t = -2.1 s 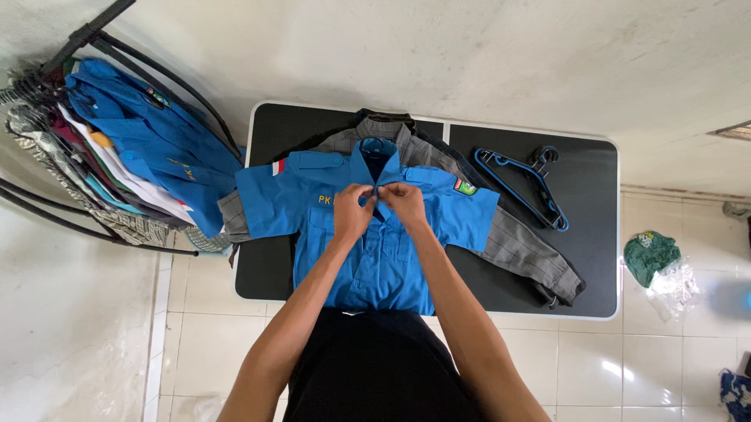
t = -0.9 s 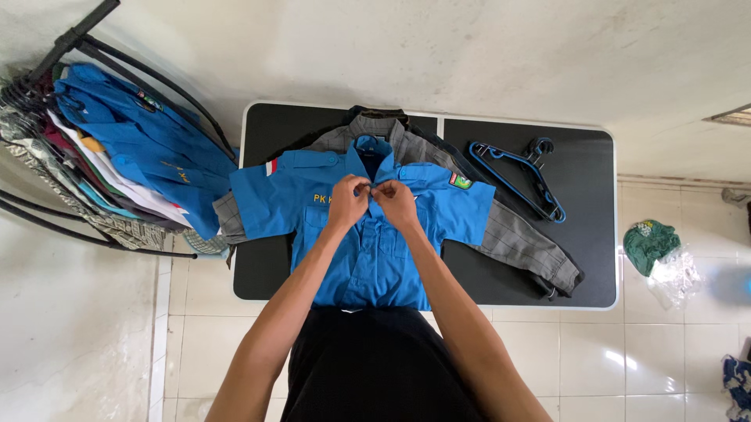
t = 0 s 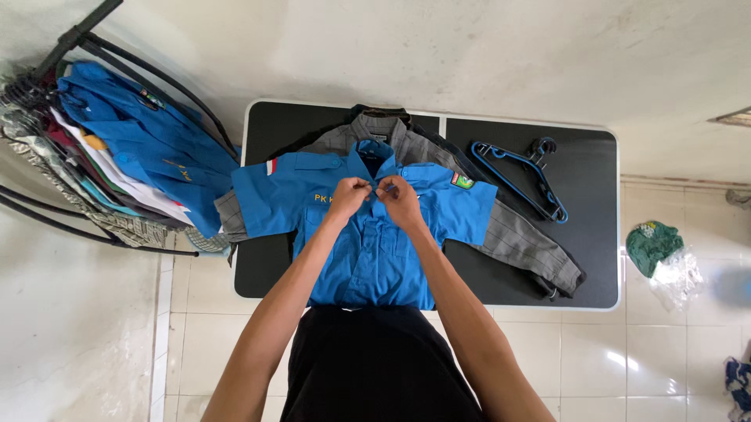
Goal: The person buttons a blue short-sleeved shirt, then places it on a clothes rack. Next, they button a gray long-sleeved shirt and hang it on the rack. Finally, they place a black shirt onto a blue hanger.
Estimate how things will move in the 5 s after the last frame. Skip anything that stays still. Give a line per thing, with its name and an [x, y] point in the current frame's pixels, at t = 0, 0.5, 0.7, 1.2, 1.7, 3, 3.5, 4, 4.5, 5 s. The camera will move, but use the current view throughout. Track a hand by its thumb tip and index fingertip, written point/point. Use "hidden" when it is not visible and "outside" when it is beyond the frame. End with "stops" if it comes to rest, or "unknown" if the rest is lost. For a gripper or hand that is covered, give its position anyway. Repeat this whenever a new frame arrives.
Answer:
left hand: [370, 187]/[371, 188] [371, 178]/[362, 169] [372, 177]/[362, 169] [364, 202]/[363, 193] [375, 192]/[371, 190] [368, 197]/[362, 199] stops
right hand: [379, 193]/[382, 189] [367, 206]/[387, 197] [378, 202]/[384, 199] [396, 196]/[395, 193] [394, 199]/[396, 196] [386, 195]/[385, 192] [381, 197]/[380, 194] [381, 200]/[378, 198] [374, 203]/[377, 204] [375, 201]/[379, 204]

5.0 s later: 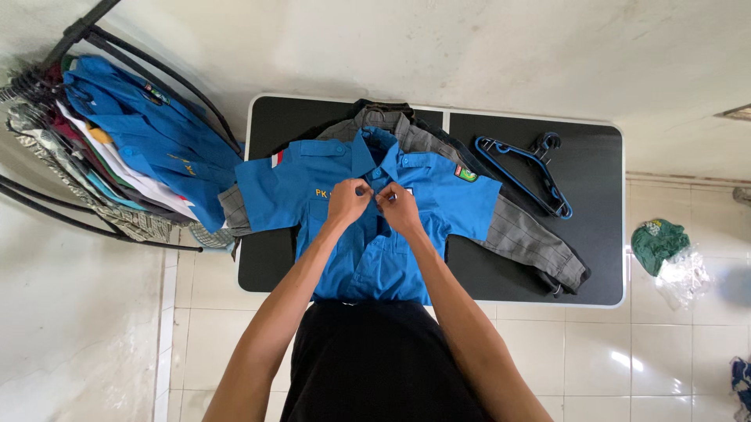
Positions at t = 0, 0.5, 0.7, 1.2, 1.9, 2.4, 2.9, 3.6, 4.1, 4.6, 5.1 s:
left hand: [372, 190]/[368, 192] [370, 189]/[367, 190] [377, 187]/[366, 192] [376, 184]/[371, 189] [374, 183]/[369, 184] [374, 182]/[369, 183] [375, 183]/[371, 183] [369, 212]/[375, 208] [372, 220]/[371, 216] [366, 225]/[372, 226] [363, 223]/[361, 224]
right hand: [377, 197]/[381, 200] [378, 196]/[382, 194] [378, 195]/[383, 194] [380, 194]/[383, 194] [376, 195]/[382, 192] [382, 197]/[383, 191] [386, 193]/[382, 193] [393, 213]/[399, 209] [395, 229]/[400, 228] [390, 229]/[392, 232] [374, 222]/[377, 220]

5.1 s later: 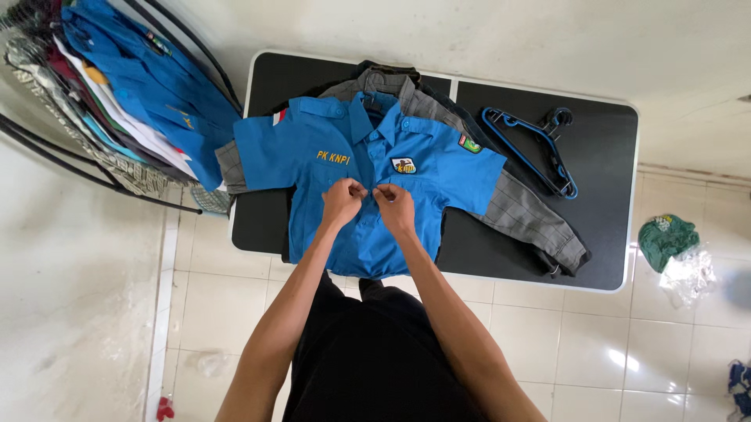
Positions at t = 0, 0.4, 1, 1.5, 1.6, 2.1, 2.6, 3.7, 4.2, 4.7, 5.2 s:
left hand: [365, 192]/[362, 193] [370, 190]/[366, 191] [376, 190]/[369, 193] [373, 190]/[368, 189] [373, 190]/[368, 190] [367, 187]/[362, 174] [361, 190]/[359, 182] [359, 225]/[364, 226] [360, 228]/[358, 227] [364, 225]/[362, 224] [365, 223]/[363, 221]
right hand: [376, 191]/[379, 190] [381, 192]/[378, 191] [373, 198]/[377, 198] [375, 197]/[378, 199] [376, 196]/[378, 197] [369, 204]/[377, 198] [385, 207]/[389, 206] [373, 226]/[378, 217] [375, 231]/[381, 225] [371, 229]/[375, 222] [375, 226]/[374, 220]

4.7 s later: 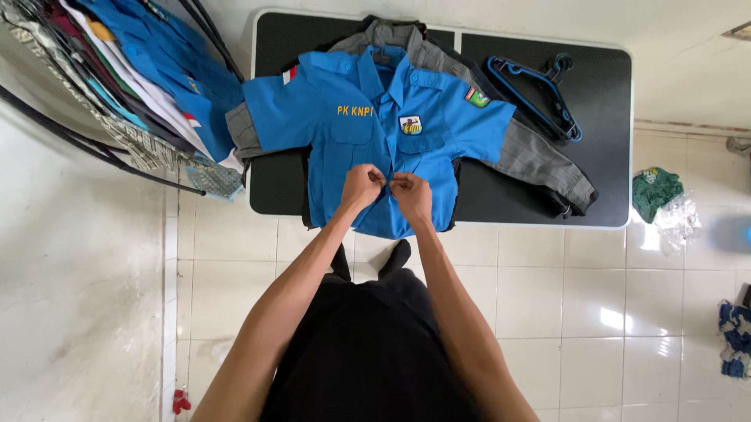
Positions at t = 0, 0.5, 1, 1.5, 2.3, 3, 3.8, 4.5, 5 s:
left hand: [382, 181]/[381, 180] [383, 179]/[381, 178] [384, 179]/[377, 181] [378, 179]/[372, 181] [379, 176]/[370, 163] [384, 184]/[373, 171] [385, 190]/[373, 176] [393, 201]/[383, 191] [383, 213]/[379, 195]
right hand: [392, 182]/[394, 176] [395, 180]/[392, 175] [384, 185]/[386, 182] [383, 188]/[388, 186] [390, 186]/[387, 186] [396, 202]/[399, 197] [380, 212]/[396, 194] [405, 191]/[404, 184] [424, 212]/[425, 203]

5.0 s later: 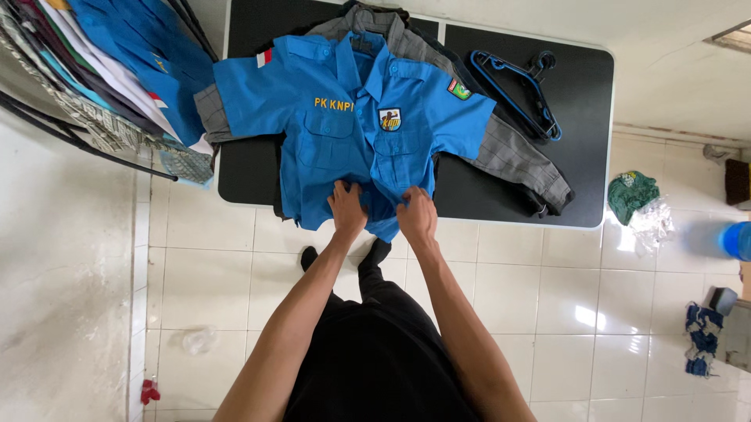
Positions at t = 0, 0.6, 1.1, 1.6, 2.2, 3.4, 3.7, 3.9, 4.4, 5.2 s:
left hand: [364, 207]/[360, 188] [359, 197]/[360, 195] [361, 210]/[358, 211] [363, 208]/[359, 209] [362, 208]/[356, 207] [359, 212]/[354, 210] [360, 234]/[347, 206] [356, 235]/[344, 216] [347, 227]/[340, 219] [347, 121]/[346, 116]
right hand: [404, 206]/[406, 197] [391, 205]/[394, 202] [368, 211]/[369, 208] [369, 215]/[370, 210] [362, 214]/[365, 216] [369, 212]/[367, 217] [368, 215]/[368, 217] [366, 220]/[366, 221] [371, 215]/[370, 213] [400, 117]/[403, 101]

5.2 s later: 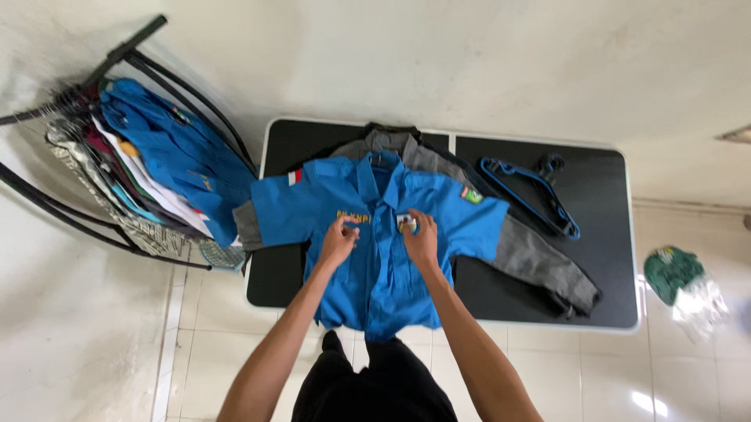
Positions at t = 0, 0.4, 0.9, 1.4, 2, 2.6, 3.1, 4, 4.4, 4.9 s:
blue short-sleeved shirt with hanger: [379, 240] [379, 240] [379, 240] [381, 235] [372, 246] [317, 291] [241, 345] [219, 294] [230, 298] [233, 268]
left hand: [359, 229]/[357, 223] [362, 204]/[361, 196] [364, 183]/[363, 159] [368, 178]/[361, 163] [348, 181]/[337, 169] [225, 250]/[215, 242] [126, 344]/[113, 343] [182, 336]/[178, 327] [218, 323]/[218, 311] [185, 241]/[182, 225]
right hand: [407, 226]/[410, 212] [405, 208]/[412, 185] [399, 192]/[410, 166] [411, 183]/[415, 170] [399, 180]/[404, 167] [293, 213]/[292, 203] [197, 286]/[194, 271] [189, 308]/[197, 297] [214, 285]/[228, 280] [241, 259]/[249, 258]

